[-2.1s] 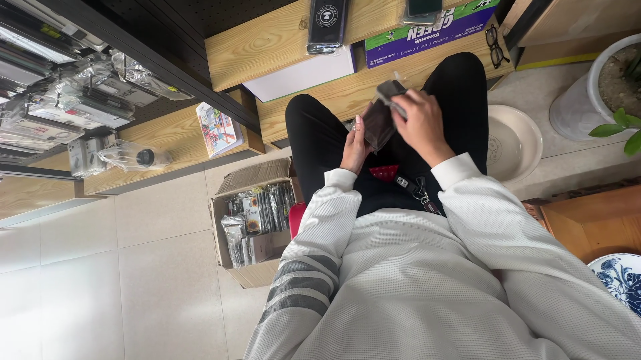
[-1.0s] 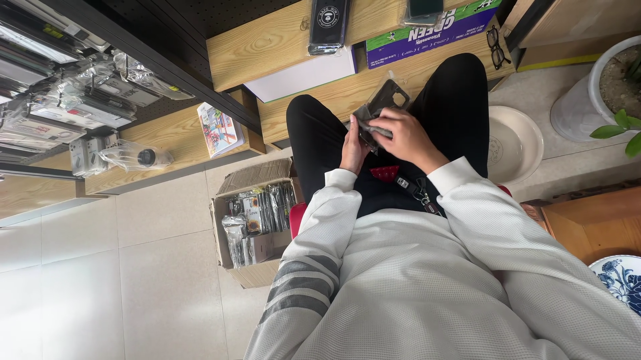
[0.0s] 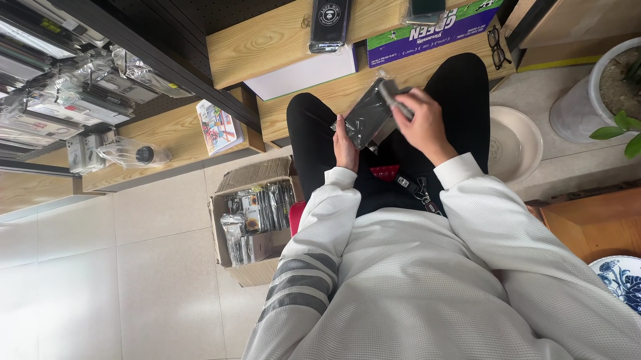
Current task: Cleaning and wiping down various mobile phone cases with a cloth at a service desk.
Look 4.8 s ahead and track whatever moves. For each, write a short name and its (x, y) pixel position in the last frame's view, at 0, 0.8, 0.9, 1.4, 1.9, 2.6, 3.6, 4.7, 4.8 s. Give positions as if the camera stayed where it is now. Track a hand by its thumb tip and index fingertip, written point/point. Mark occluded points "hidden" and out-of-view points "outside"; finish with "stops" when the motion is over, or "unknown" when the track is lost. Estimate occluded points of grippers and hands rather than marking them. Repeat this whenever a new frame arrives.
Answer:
grey cleaning cloth: (394, 98) (391, 101) (376, 116) (390, 102) (396, 100) (396, 115) (391, 124) (381, 139) (379, 139)
bagged white Bentley phone case: (370, 113) (379, 121) (385, 116) (377, 121) (381, 120) (369, 102) (380, 92) outside outside
left hand: (337, 115)/(354, 117) (366, 109)/(384, 116) (359, 113)/(374, 119) (364, 115)/(377, 113) (371, 116)/(382, 106) (343, 110)/(351, 94) (382, 128)/(361, 94) (419, 6)/outside outside
right hand: (394, 109)/(394, 101) (391, 113)/(390, 108) (380, 126)/(376, 120) (388, 117)/(387, 110) (391, 115)/(391, 106) (385, 111)/(387, 100) (370, 113)/(378, 121) (374, 124)/(367, 126) (373, 124)/(365, 127)

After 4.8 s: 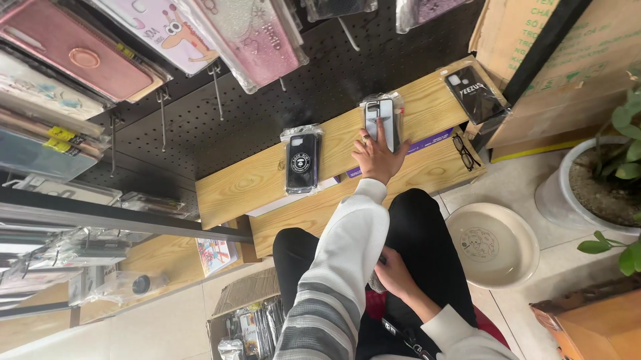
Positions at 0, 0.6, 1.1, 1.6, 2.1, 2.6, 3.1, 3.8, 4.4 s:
grey cleaning cloth: (378, 275) (371, 267) (373, 277) (372, 282) (373, 281) (381, 276) (385, 260) (387, 262) (378, 267)
bagged white Bentley phone case: (380, 122) (408, 135) stops
bagged black phone case with round ape logo: (301, 162) (321, 154) (320, 154) (303, 146) (302, 152) (324, 217) (356, 280) (366, 272) (360, 268)
left hand: (410, 142)/(377, 120) (334, 160)/(304, 141) (331, 163)/(310, 138) (314, 150)/(302, 138) (309, 148)/(304, 141) (306, 202)/(331, 190) (342, 250)/(360, 247) (354, 244)/(364, 236) (348, 241)/(362, 234)
right hand: (370, 259)/(363, 260) (370, 256)/(364, 259) (367, 261)/(362, 262) (365, 267)/(360, 269) (366, 266)/(361, 267) (370, 267)/(366, 249) (372, 262)/(379, 239) (377, 261)/(379, 257) (371, 269)/(368, 265)

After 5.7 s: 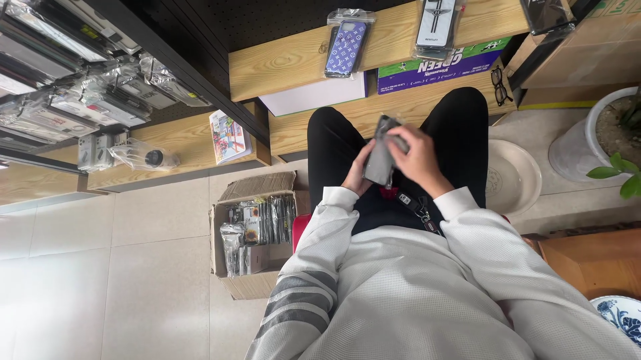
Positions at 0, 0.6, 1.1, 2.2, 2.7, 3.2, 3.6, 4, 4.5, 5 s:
grey cleaning cloth: (394, 137) (391, 147) (385, 154) (402, 145) (408, 137) (391, 144) (386, 156) (407, 137) (401, 143) (405, 135)
bagged black phone case with round ape logo: (382, 153) (380, 149) (378, 149) (382, 154) (385, 157) (375, 159) (376, 151) (386, 156) (385, 154) (391, 161)
left hand: (371, 141)/(382, 144) (370, 137)/(384, 143) (365, 139)/(380, 140) (379, 138)/(390, 147) (384, 145)/(389, 139) (374, 144)/(383, 144) (369, 145)/(376, 142) (392, 157)/(393, 138) (380, 146)/(379, 147) (385, 155)/(386, 156)
right hand: (387, 142)/(387, 135) (380, 145)/(383, 139) (376, 153)/(375, 149) (390, 143)/(391, 137) (398, 133)/(401, 127) (381, 145)/(382, 139) (377, 152)/(376, 146) (397, 132)/(401, 125) (390, 142)/(392, 135) (397, 135)/(398, 130)

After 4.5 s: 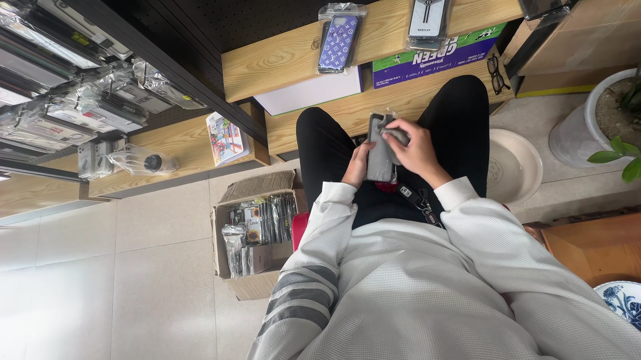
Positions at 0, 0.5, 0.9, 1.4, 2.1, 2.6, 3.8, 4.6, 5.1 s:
bagged black phone case with round ape logo: (381, 149) (387, 156) (386, 156) (381, 156) (369, 146) (362, 141) (369, 145) stops
left hand: (375, 141)/(374, 142) (380, 150)/(382, 151) (380, 151)/(378, 152) (374, 149)/(374, 148) (359, 138)/(363, 140) (353, 133)/(358, 136) (359, 135)/(364, 136) stops

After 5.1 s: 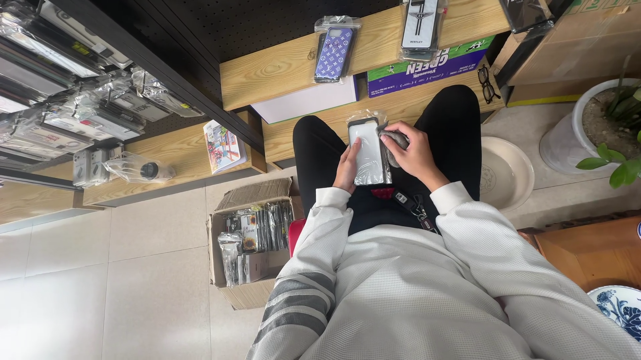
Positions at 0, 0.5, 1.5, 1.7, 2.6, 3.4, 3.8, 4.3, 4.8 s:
grey cleaning cloth: (395, 141) (393, 140) (395, 136) (387, 141) (387, 144) (390, 138) (399, 135) (382, 150) (378, 156)
left hand: (357, 141)/(359, 143) (381, 155)/(378, 153) (376, 155)/(376, 141) (374, 155)/(375, 142) (363, 141)/(361, 138) (369, 141)/(365, 133) (373, 146)/(370, 134) (356, 140)/(354, 130) (349, 140)/(351, 134)
right hand: (382, 139)/(384, 134) (383, 135)/(385, 130) (384, 131)/(386, 126) (374, 138)/(377, 133) (373, 142)/(375, 136) (384, 139)/(381, 136) (389, 134)/(389, 128) (376, 152)/(372, 146) (372, 160)/(367, 155)

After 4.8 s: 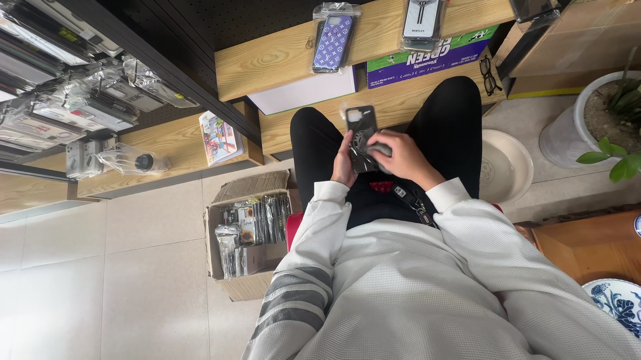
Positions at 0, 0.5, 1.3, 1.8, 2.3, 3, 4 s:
grey cleaning cloth: (379, 149) (381, 147) (398, 132) (403, 130) (395, 134) (378, 156) (388, 148)
bagged black phone case with round ape logo: (364, 139) (373, 146) (381, 152) (383, 149) (378, 149) (363, 142) (357, 137)
left hand: (350, 133)/(351, 127) (356, 137)/(367, 134) (370, 143)/(382, 140) (369, 134)/(382, 131) (367, 130)/(389, 130) (346, 131)/(363, 131) (339, 131)/(340, 125)
right hand: (372, 153)/(368, 148) (375, 149)/(369, 144) (389, 130)/(389, 123) (393, 125)/(394, 119) (384, 132)/(386, 127) (372, 160)/(371, 153) (381, 150)/(378, 142)

